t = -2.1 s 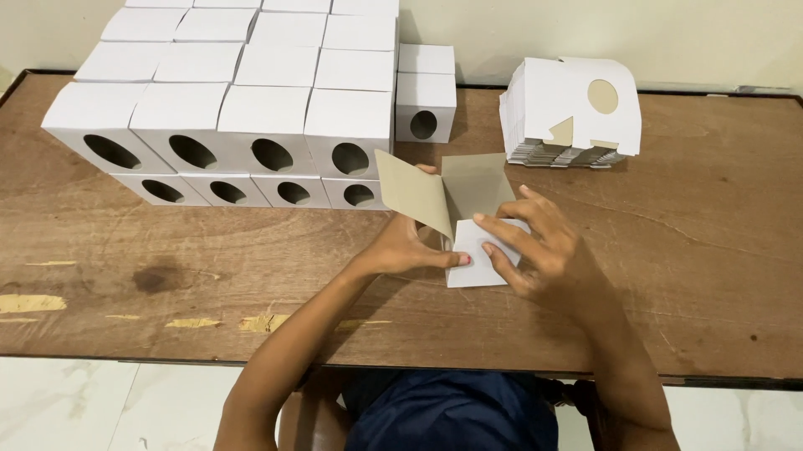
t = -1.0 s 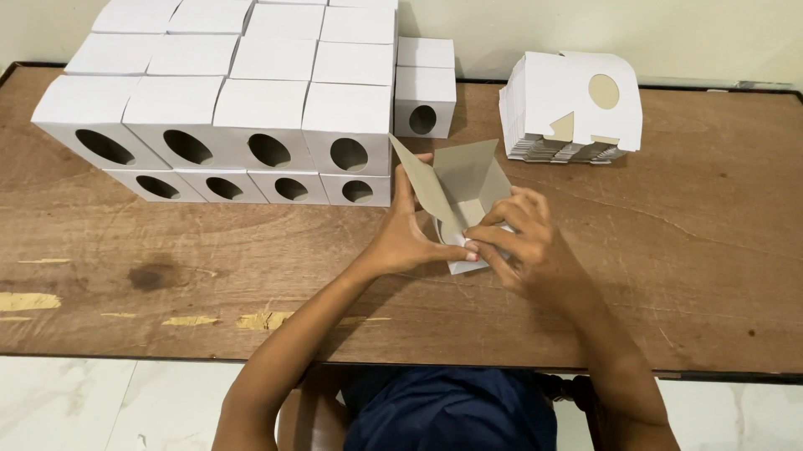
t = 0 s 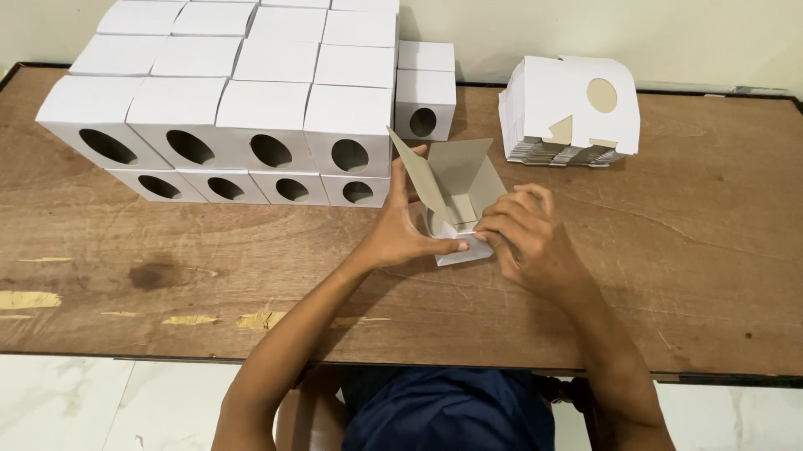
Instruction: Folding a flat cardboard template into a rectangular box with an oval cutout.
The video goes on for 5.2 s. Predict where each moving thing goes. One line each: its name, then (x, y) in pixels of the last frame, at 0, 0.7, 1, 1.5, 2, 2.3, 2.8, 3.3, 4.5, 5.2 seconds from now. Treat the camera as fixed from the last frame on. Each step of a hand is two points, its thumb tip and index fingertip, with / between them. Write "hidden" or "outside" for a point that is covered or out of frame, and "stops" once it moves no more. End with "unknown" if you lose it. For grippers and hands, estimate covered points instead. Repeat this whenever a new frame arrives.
white cardboard box with oval cutout: (460, 209) (459, 209) (461, 210) (460, 213) (462, 237) (451, 244) (457, 268) (457, 255) (451, 252) (439, 245)
left hand: (471, 256)/(425, 148) (460, 246)/(415, 135) (457, 248)/(416, 131) (450, 253)/(430, 139) (444, 258)/(464, 165) (425, 248)/(465, 177) (435, 280)/(480, 222) (428, 247)/(467, 215) (423, 252)/(469, 205) (395, 244)/(453, 185)
right hand: (477, 231)/(477, 232) (485, 229)/(487, 226) (486, 233)/(486, 230) (487, 243)/(488, 232) (511, 204)/(525, 174) (499, 225)/(495, 211) (501, 256)/(495, 236) (493, 217)/(507, 252) (509, 245)/(524, 249) (508, 245)/(535, 268)

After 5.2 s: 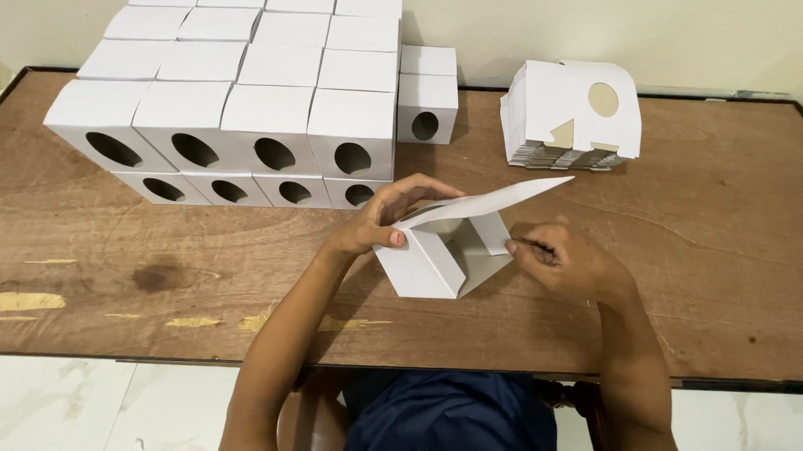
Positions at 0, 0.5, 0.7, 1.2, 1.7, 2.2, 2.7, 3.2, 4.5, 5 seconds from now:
white cardboard box with oval cutout: (442, 248) (442, 251) (454, 237) (477, 244) (463, 240) (464, 243) (463, 241) (458, 220) (458, 229) (458, 229)
left hand: (398, 246)/(455, 189) (397, 243)/(455, 193) (397, 201)/(448, 201) (420, 206)/(452, 177) (445, 261)/(439, 201) (445, 279)/(446, 217) (416, 252)/(432, 198) (447, 243)/(408, 195) (454, 263)/(455, 215) (453, 263)/(457, 215)
right hand: (510, 248)/(537, 271) (513, 263)/(542, 278) (529, 289)/(519, 233) (514, 281)/(523, 184) (491, 270)/(496, 203) (486, 268)/(480, 224) (483, 277)/(478, 235) (463, 258)/(484, 229) (480, 262)/(502, 244) (476, 251)/(503, 251)

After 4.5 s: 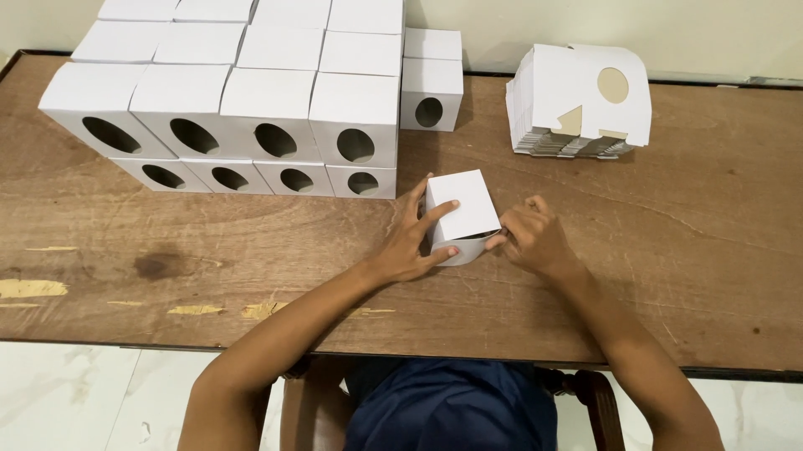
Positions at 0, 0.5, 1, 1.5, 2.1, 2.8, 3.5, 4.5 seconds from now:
white cardboard box with oval cutout: (460, 218) (460, 218) (459, 218) (459, 218) (459, 218) (459, 218) (457, 215) (455, 237)
left hand: (456, 252)/(457, 203) (455, 252)/(460, 204) (453, 252)/(457, 205) (450, 253)/(452, 206) (450, 251)/(452, 201) (451, 251)/(451, 201) (451, 250)/(446, 199) (438, 194)/(454, 210)
right hand: (482, 251)/(505, 233) (479, 240)/(506, 240) (480, 239)/(507, 243) (473, 249)/(499, 239) (470, 248)/(498, 251) (468, 252)/(499, 258) (468, 249)/(493, 259) (470, 273)/(469, 235)

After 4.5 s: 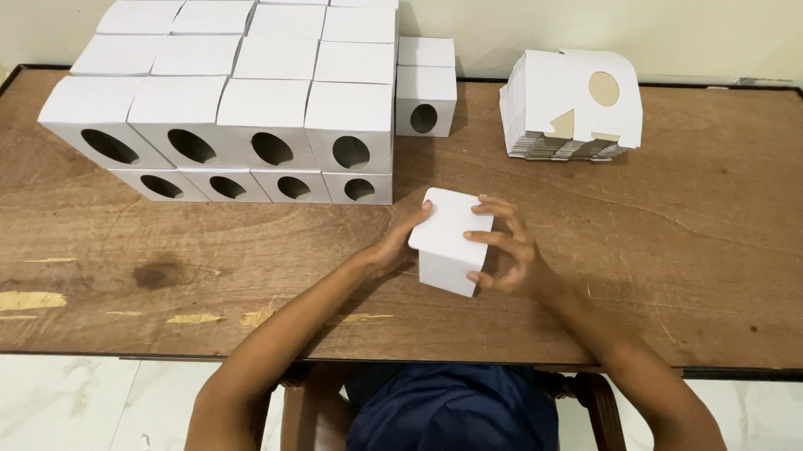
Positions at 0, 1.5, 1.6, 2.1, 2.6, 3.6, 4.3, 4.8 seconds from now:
white cardboard box with oval cutout: (452, 241) (458, 244) (458, 225) (455, 230) (465, 231) (465, 232) (466, 241) (463, 246)
left hand: (433, 198)/(451, 214) (441, 240)/(451, 206) (448, 238)/(424, 184) (459, 258)/(422, 215) (446, 253)/(446, 229) (452, 251)/(453, 232) (457, 238)/(461, 237) (445, 228)/(451, 228)
right hand: (467, 276)/(465, 238) (493, 256)/(489, 232) (498, 230)/(496, 210) (469, 263)/(463, 235) (478, 260)/(473, 238) (458, 249)/(457, 233) (460, 237)/(460, 239) (477, 231)/(480, 226)

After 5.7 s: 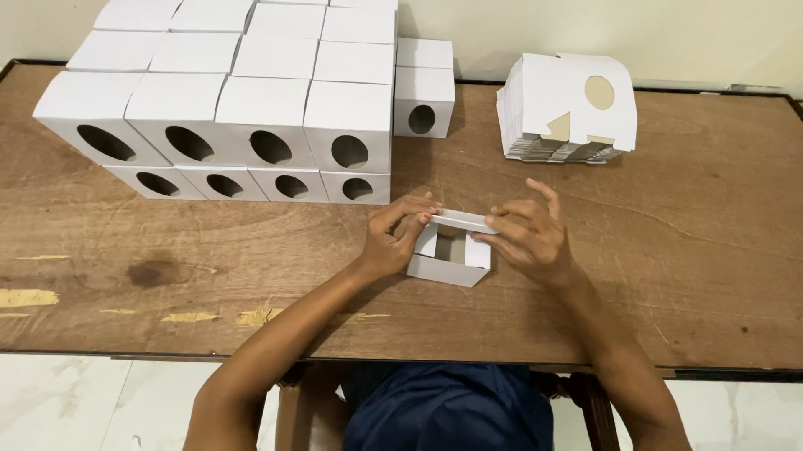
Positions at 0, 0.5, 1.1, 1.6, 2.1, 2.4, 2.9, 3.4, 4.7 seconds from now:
white cardboard box with oval cutout: (452, 249) (454, 245) (456, 248) (458, 249) (457, 251) (457, 252) (457, 257) (460, 256) (459, 275)
left hand: (431, 212)/(438, 215) (437, 221)/(440, 220) (440, 226)/(442, 213) (443, 229)/(442, 227) (454, 239)/(452, 238) (458, 244)/(457, 243) (447, 234)/(445, 238) (449, 238)/(448, 233) (429, 209)/(447, 203)
right hand: (476, 234)/(484, 221) (481, 227)/(480, 228) (477, 228)/(480, 217) (473, 231)/(476, 223) (461, 238)/(461, 234) (468, 237)/(460, 242) (473, 236)/(478, 233) (480, 242)/(487, 235) (484, 231)/(475, 220)

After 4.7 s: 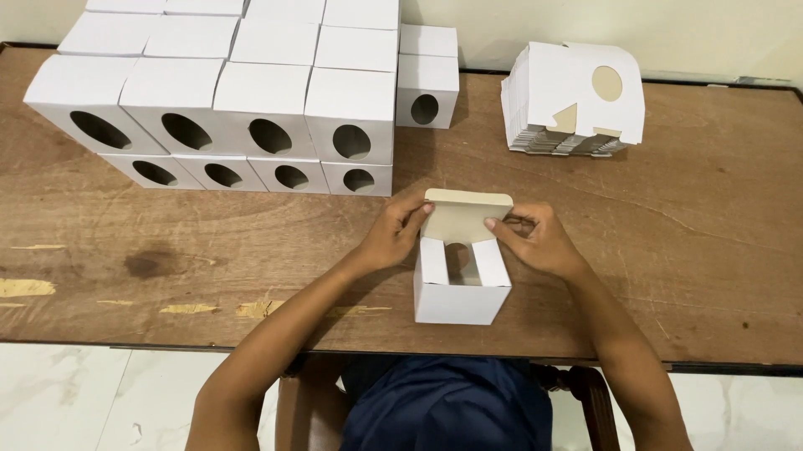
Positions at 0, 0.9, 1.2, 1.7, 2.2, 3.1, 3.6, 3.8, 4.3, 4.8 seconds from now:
white cardboard box with oval cutout: (462, 269) (459, 273) (460, 259) (473, 239) (469, 246) (466, 247) (465, 241) (465, 241) (464, 227) (460, 218)
left hand: (433, 202)/(452, 197) (429, 211)/(451, 199) (438, 212)/(458, 198) (445, 245)/(454, 195) (451, 224)/(457, 216) (457, 284)/(467, 220) (453, 275)/(460, 225) (449, 281)/(460, 221) (447, 264)/(444, 215) (447, 251)/(440, 205)
right hand: (488, 225)/(479, 214) (503, 217)/(504, 194) (497, 220)/(500, 214) (505, 212)/(500, 216) (474, 255)/(475, 226) (485, 254)/(476, 248) (484, 252)/(475, 244) (483, 253)/(474, 246) (491, 249)/(493, 227) (500, 230)/(499, 219)

